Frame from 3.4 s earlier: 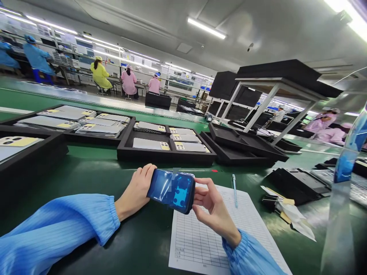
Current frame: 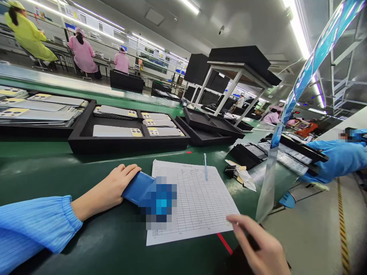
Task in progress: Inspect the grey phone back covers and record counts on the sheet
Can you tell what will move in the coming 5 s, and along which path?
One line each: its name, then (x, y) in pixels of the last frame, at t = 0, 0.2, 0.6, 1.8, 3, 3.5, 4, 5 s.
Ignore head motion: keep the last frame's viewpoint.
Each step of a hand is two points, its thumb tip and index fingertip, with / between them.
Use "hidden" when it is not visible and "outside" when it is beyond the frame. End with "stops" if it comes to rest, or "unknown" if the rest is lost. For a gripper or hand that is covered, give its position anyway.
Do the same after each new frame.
stack of grey phone back covers with blue inner film: (147, 193) (147, 193) (147, 193) (147, 198) (149, 202) stops
left hand: (118, 185)/(140, 171) (118, 185)/(140, 170) (118, 188)/(140, 171) (130, 186)/(147, 174) (136, 187)/(147, 175) (138, 188)/(148, 175) stops
right hand: (234, 215)/(228, 213) (222, 163)/(218, 164) (228, 154)/(231, 153) unknown

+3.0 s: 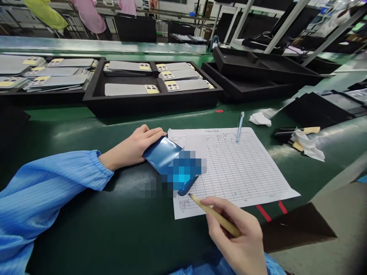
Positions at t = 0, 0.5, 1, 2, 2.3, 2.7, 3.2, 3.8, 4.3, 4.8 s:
flat wooden scraper stick: (215, 215) (214, 211) (213, 211) (212, 212) (211, 214) (211, 214) (211, 213) (205, 216) (216, 213) (218, 211)
left hand: (157, 149)/(167, 137) (159, 150)/(168, 136) (159, 150)/(167, 136) (160, 150)/(169, 137) (159, 150)/(169, 137) (159, 150)/(169, 136) (159, 151)/(169, 137) (160, 151)/(168, 136) (157, 150)/(167, 137) (149, 148)/(166, 142)
right hand: (210, 210)/(203, 203) (205, 208)/(204, 204) (204, 206)/(203, 205) (205, 210)/(202, 210) (203, 211)/(199, 212) (202, 211)/(198, 212) (203, 210)/(200, 210) (197, 214)/(191, 215) (206, 210)/(204, 210) (208, 208)/(207, 201)

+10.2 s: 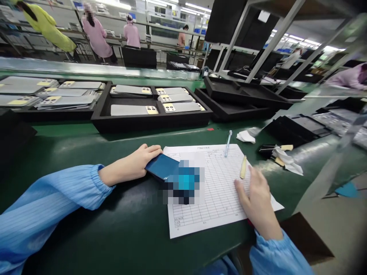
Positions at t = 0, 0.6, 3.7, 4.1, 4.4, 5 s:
stack of grey phone back covers with blue inner film: (171, 174) (194, 176) (171, 175) (172, 177) (171, 178) (184, 186)
left hand: (140, 165)/(164, 155) (176, 177)/(189, 159) unknown
right hand: (238, 176)/(251, 162) (196, 194)/(226, 126) (169, 184)/(187, 150) (170, 185)/(187, 152) (193, 215)/(165, 157) (197, 210)/(159, 179)

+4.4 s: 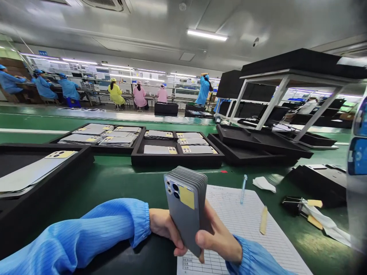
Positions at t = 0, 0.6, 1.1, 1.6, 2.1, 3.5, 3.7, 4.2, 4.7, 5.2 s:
stack of grey phone back covers with blue inner film: (187, 209) (197, 221) (201, 206) (198, 218) (196, 219) (200, 224) (200, 224) (198, 222) (195, 208) (198, 202)
left hand: (188, 252)/(188, 254) outside/(205, 261) (198, 240)/(203, 198) (202, 254)/(202, 211) (192, 218)/(203, 217) (196, 227)/(210, 220) (194, 229)/(209, 219) (193, 220)/(206, 215) (191, 210)/(199, 203) (187, 210)/(193, 218)
right hand: (203, 239)/(184, 191) (207, 236)/(178, 209) (194, 223)/(188, 193) (197, 222)/(181, 196) (206, 214)/(180, 195) (210, 207)/(190, 185) (209, 207)/(190, 185) (201, 216)/(182, 204) (194, 208)/(187, 197) (185, 213)/(183, 208)

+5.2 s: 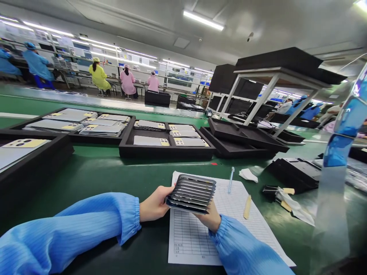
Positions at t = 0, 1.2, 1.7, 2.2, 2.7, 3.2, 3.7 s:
stack of grey phone back covers with blue inner film: (192, 194) (192, 195) (184, 207) (161, 238) (158, 244) (163, 248) (152, 256)
left hand: (180, 202)/(185, 210) (178, 204)/(186, 208) (186, 206)/(184, 211) (155, 233)/(184, 226) (162, 220)/(183, 233) (170, 234)/(181, 221) (161, 204)/(182, 226)
right hand: (179, 206)/(177, 201) (179, 208)/(173, 190) (191, 194)/(187, 177) (171, 221)/(169, 195) (170, 216)/(168, 195) (171, 201)/(168, 194) (172, 195)/(166, 195)

